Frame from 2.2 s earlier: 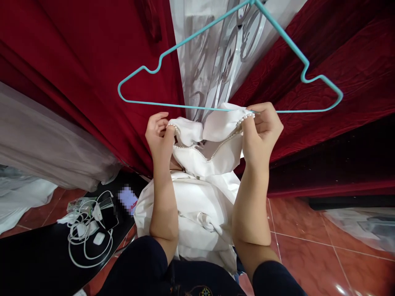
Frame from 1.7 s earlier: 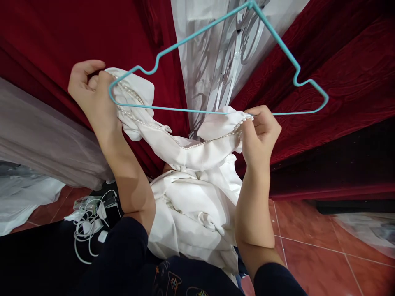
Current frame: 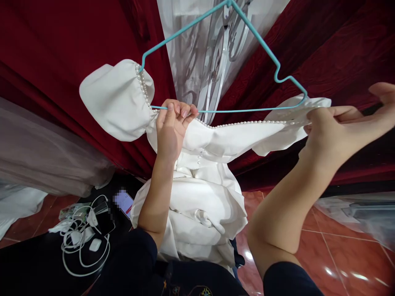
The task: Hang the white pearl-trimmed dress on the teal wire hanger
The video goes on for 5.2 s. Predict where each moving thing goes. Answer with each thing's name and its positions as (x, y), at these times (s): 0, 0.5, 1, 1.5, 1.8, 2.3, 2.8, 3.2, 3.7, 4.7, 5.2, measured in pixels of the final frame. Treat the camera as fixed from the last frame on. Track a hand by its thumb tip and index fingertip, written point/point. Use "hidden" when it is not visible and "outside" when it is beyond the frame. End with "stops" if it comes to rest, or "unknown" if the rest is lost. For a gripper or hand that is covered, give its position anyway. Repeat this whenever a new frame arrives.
teal wire hanger: (216, 67) (212, 69) (209, 66) (211, 67) (222, 69) (228, 71) (225, 69) (223, 66) (213, 66) (225, 67) (228, 65)
white pearl-trimmed dress: (197, 169) (196, 169) (195, 170) (194, 172) (194, 174) (195, 178) (197, 174) (197, 174) (196, 174) (196, 180) (195, 175)
left hand: (173, 92)/(178, 115) (172, 94)/(177, 115) (171, 93)/(176, 117) (169, 99)/(174, 117) (178, 104)/(184, 120) (169, 116)/(154, 103) (120, 117)/(117, 105) (173, 112)/(167, 106) (165, 106)/(158, 104) (167, 110)/(156, 104) (117, 106)/(113, 97)

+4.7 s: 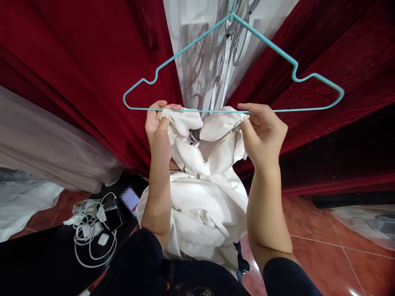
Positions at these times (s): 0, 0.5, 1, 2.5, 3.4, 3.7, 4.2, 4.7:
teal wire hanger: (227, 72) (231, 70) (232, 72) (216, 72) (214, 71) (221, 74) (226, 74) (231, 73)
white pearl-trimmed dress: (199, 179) (198, 175) (198, 173) (204, 173) (202, 174) (201, 174) stops
left hand: (172, 113)/(163, 107) (127, 108)/(124, 101) (130, 85)/(134, 82) (164, 96)/(172, 117) (165, 97)/(172, 120) (171, 100)/(181, 120) (175, 111)/(162, 94) (130, 106)/(134, 87)
right hand: (240, 118)/(238, 107) (247, 117)/(241, 113) (245, 117)/(239, 114) (302, 119)/(325, 113) (220, 132)/(216, 129) (254, 118)/(239, 115) (251, 116)/(241, 115) (261, 110)/(252, 115)

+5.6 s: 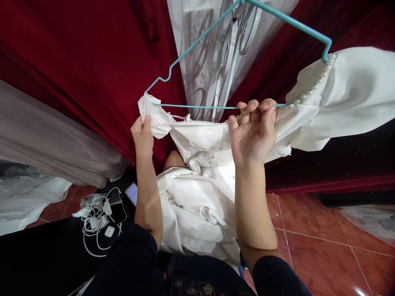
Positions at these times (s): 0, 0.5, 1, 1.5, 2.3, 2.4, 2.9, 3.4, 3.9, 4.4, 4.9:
teal wire hanger: (241, 62) (239, 60) (233, 60) (231, 59) (224, 60) (229, 58) (238, 59) (246, 59) stops
left hand: (148, 112)/(151, 116) (162, 125)/(158, 122) (187, 119)/(192, 102) (191, 121)/(210, 109) (191, 115)/(205, 106) (193, 116)/(207, 106) (194, 125)/(212, 107) unknown
right hand: (277, 104)/(262, 112) (272, 102)/(258, 110) (270, 101)/(254, 109) (288, 98)/(323, 82) unknown

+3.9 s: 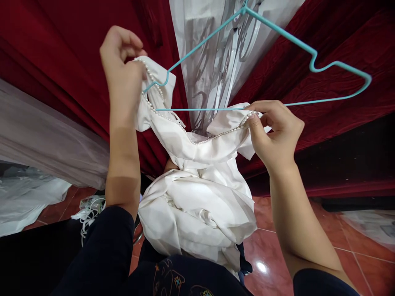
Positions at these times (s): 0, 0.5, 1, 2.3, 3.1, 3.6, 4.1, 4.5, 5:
teal wire hanger: (242, 67) (242, 66) (239, 66) (218, 66) (222, 67) (236, 68) (236, 67) (241, 67) (235, 69)
white pearl-trimmed dress: (200, 174) (201, 173) (202, 175) (208, 169) (201, 172) (204, 175) (204, 174) (201, 173) (201, 176)
left hand: (139, 83)/(138, 52) (162, 66)/(174, 34) (159, 41)/(175, 37) (185, 95)/(184, 108) (185, 100)/(188, 109) (196, 123)/(193, 117) (169, 111)/(158, 91) (132, 98)/(139, 90) (178, 119)/(177, 110)
right hand: (250, 115)/(243, 114) (250, 114)/(243, 115) (251, 113)/(244, 114) (362, 66)/(371, 87) (224, 125)/(219, 114) (254, 110)/(241, 115) (255, 111)/(239, 118) (260, 106)/(245, 115) (252, 104)/(238, 111)

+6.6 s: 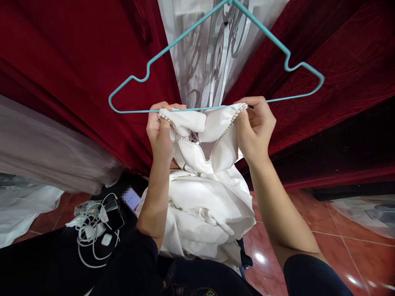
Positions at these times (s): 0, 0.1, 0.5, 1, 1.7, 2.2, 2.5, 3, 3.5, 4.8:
teal wire hanger: (219, 64) (233, 61) (238, 60) (237, 62) (223, 64) (211, 64) (211, 65) (217, 67) (224, 65) (234, 65)
white pearl-trimmed dress: (201, 179) (200, 177) (197, 173) (198, 172) (202, 172) (202, 169) (200, 169) stops
left hand: (166, 109)/(173, 109) (170, 116)/(174, 111) (127, 92)/(127, 103) (156, 56)/(132, 17) (176, 96)/(183, 107) (173, 94)/(176, 108) (175, 94)/(178, 111) (179, 99)/(185, 114) (167, 127)/(155, 126) (127, 98)/(134, 99)
right hand: (241, 104)/(236, 103) (251, 102)/(245, 108) (257, 101)/(252, 108) (247, 104)/(247, 112) (272, 118)/(289, 106) unknown

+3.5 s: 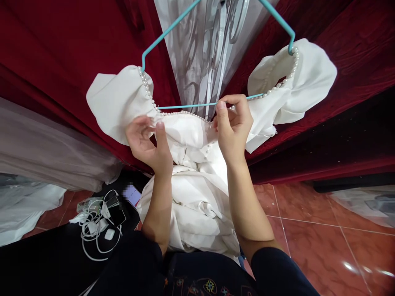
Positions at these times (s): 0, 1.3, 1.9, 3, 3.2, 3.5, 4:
teal wire hanger: (219, 53) (230, 53) (223, 54) (211, 48) (221, 50) (221, 52) (236, 49)
left hand: (161, 123)/(149, 122) (121, 94)/(128, 94) (174, 112)/(187, 111) (164, 101)/(170, 100) (172, 101)/(179, 103) (170, 102)/(180, 98) (144, 112)/(146, 116)
right hand: (220, 105)/(219, 111) (215, 96)/(227, 108) (215, 94)/(223, 104) (308, 91)/(306, 87) (253, 126)/(245, 123) (246, 104)/(241, 98) (263, 101)/(246, 95)

